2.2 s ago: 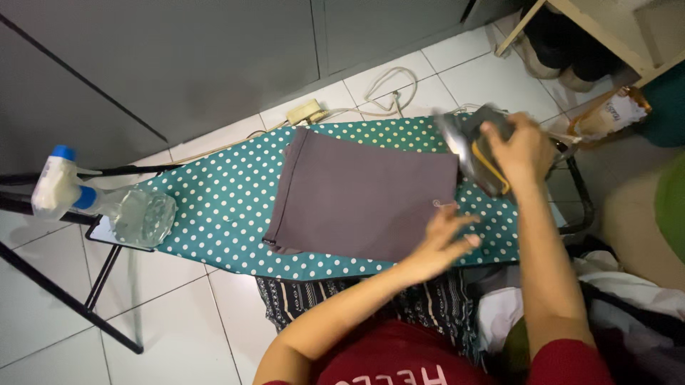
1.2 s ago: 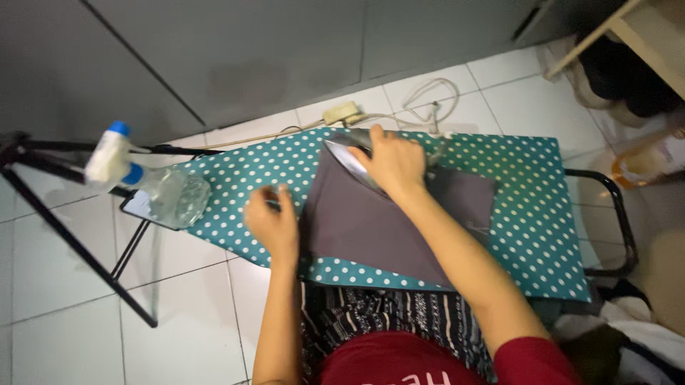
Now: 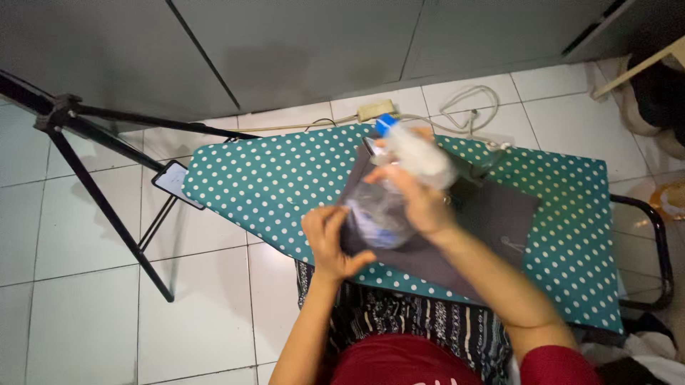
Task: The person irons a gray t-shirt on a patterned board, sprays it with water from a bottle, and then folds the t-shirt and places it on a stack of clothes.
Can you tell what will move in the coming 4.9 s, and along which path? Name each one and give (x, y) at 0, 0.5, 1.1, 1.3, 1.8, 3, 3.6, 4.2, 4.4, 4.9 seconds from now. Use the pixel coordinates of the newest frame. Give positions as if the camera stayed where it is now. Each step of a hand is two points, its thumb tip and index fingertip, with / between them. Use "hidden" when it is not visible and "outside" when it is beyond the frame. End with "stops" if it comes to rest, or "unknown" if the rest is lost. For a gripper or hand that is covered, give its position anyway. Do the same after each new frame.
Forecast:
gray clothes iron: (449, 176) (449, 176) (449, 176) (449, 176) (449, 176) (428, 223) (444, 231) (435, 248) (394, 248) (420, 163)
clear spray bottle with white and blue nozzle: (396, 192) (542, 254) (603, 260) (607, 257) (518, 230) (266, 166) stops
left hand: (374, 251)/(343, 212) (353, 206)/(346, 203) (352, 207)/(346, 204) (352, 207)/(344, 205) (364, 223)/(355, 220) (294, 195)/(243, 174) (323, 225)/(319, 234) (322, 232)/(316, 235) (303, 229)/(296, 224) (382, 208)/(370, 177)
right hand: (394, 170)/(386, 150) (497, 263)/(499, 248) (550, 263)/(551, 254) (556, 257)/(552, 242) (466, 223)/(476, 218) (403, 215)/(436, 209) (420, 219)/(453, 212) (413, 239)/(445, 230) (368, 245)/(397, 233) (397, 145)/(430, 140)

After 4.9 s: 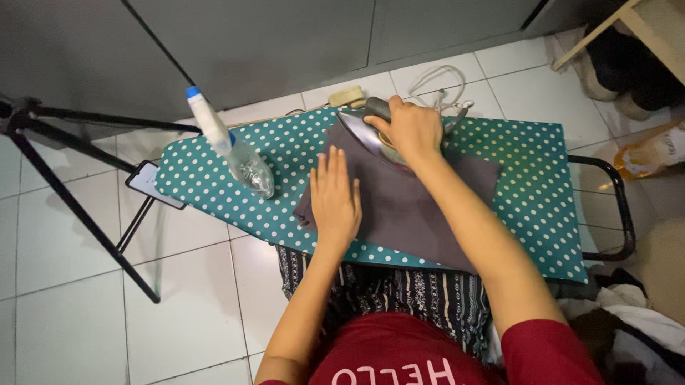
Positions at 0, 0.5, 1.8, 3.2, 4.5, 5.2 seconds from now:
gray clothes iron: (387, 134) (438, 235) (452, 187) (450, 161) (377, 173) (532, 169)
left hand: (355, 181)/(340, 151) (344, 187)/(325, 166) (337, 141)/(321, 140) (461, 254)/(475, 239) (297, 205)/(293, 198) (345, 137)/(319, 125)
right hand: (364, 119)/(395, 111) (422, 235)/(450, 213) (441, 180)/(473, 168) (426, 148)/(461, 140) (352, 165)/(383, 159) (519, 148)/(565, 147)

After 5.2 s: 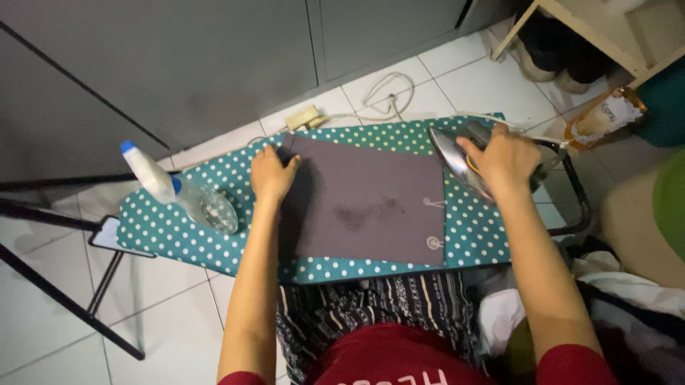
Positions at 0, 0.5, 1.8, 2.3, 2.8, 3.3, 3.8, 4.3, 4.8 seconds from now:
gray Vans t-shirt: (364, 203) (349, 198) stops
gray clothes iron: (476, 160) (499, 174) (474, 162) (389, 183) (343, 219) (329, 219) (307, 219) (319, 220) (298, 248)
left hand: (299, 159)/(272, 152) (286, 147)/(283, 134) (273, 233)/(255, 233) (263, 230)/(253, 230) (254, 229)/(253, 238) (261, 245)/(258, 251) (251, 252)/(250, 259) (260, 256)/(259, 260) (233, 263)/(235, 269)
right hand: (459, 143)/(498, 136) (413, 168)/(408, 151) (454, 149)/(486, 128) (376, 193)/(394, 177) (318, 232)/(336, 212) (303, 230)/(320, 211) (277, 227)/(292, 206) (293, 224)/(311, 204) (266, 260)/(281, 239)

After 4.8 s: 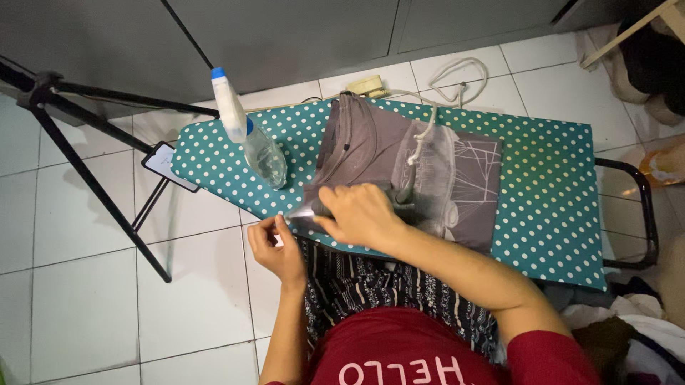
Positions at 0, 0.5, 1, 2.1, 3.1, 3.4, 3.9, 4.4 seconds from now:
gray clothes iron: (348, 217) (451, 189) (429, 160) (413, 122) (484, 207) (512, 156) (638, 204) (662, 220)
left hand: (281, 216)/(282, 222) (343, 155)/(328, 154) (351, 121)/(327, 103) (343, 103)/(336, 91) (387, 134)/(378, 117) (465, 169)/(455, 136) (501, 180)/(484, 140) (490, 165)/(486, 141)
right hand: (316, 222)/(335, 204) (432, 189)/(455, 178) (411, 159)/(432, 142) (389, 105)/(411, 95) (463, 197)/(495, 201) (492, 125)/(523, 127) (638, 165)/(668, 183) (643, 176)/outside

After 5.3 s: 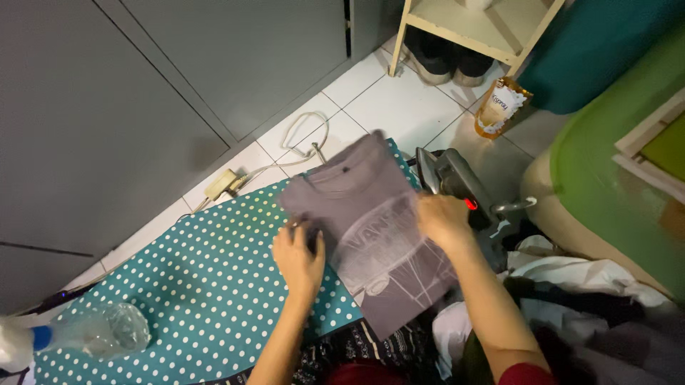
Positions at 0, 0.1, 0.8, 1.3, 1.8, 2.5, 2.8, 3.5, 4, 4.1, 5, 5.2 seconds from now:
gray Vans t-shirt: (369, 233) (370, 235) (349, 237) (406, 256) outside outside outside outside outside outside (272, 240) (248, 261)
folded lime green garment: (666, 150) (666, 150) (666, 150) (666, 150) (666, 150) (666, 150) (666, 150) outside hidden hidden hidden hidden
left hand: (319, 234)/(309, 225) (322, 238)/(293, 240) (311, 246)/(292, 234) (354, 256)/(341, 194) outside (659, 153)/(628, 137) (650, 156)/(627, 161) (663, 136)/(668, 136) outside outside (227, 212)/(264, 182) (207, 245)/(243, 216)
right hand: (422, 209)/(423, 203) (424, 211)/(431, 207) (372, 204)/(393, 178) (440, 216)/(443, 175) outside outside outside outside outside outside (333, 312)/(287, 312) (316, 316)/(274, 322)

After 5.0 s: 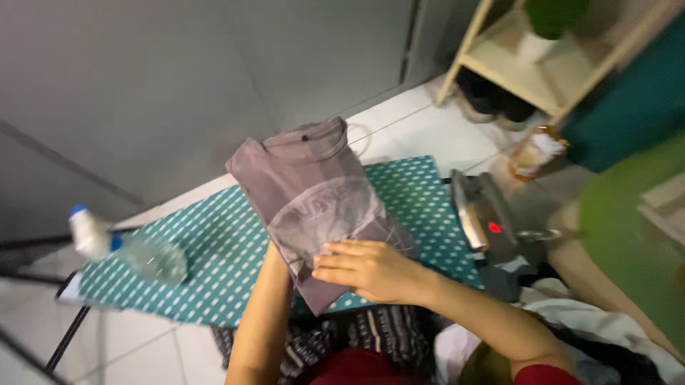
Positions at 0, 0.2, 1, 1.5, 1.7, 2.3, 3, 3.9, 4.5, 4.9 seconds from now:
gray Vans t-shirt: (318, 212) (289, 229) (273, 227) (284, 232) (301, 241) (313, 252) (321, 222) (618, 245) outside outside
left hand: (290, 178)/(322, 163) (264, 204)/(295, 190) (240, 251)/(217, 252) (241, 247)/(276, 231) (245, 246)/(268, 233) (238, 237)/(262, 222) (247, 180)/(278, 168) (551, 132)/(579, 159) outside outside/(682, 166)
right hand: (357, 284)/(320, 271) (337, 292)/(301, 286) (324, 264)/(311, 258) (353, 248)/(332, 247) (364, 279)/(346, 269) (319, 202)/(326, 189) (375, 159)/(346, 174) outside outside outside

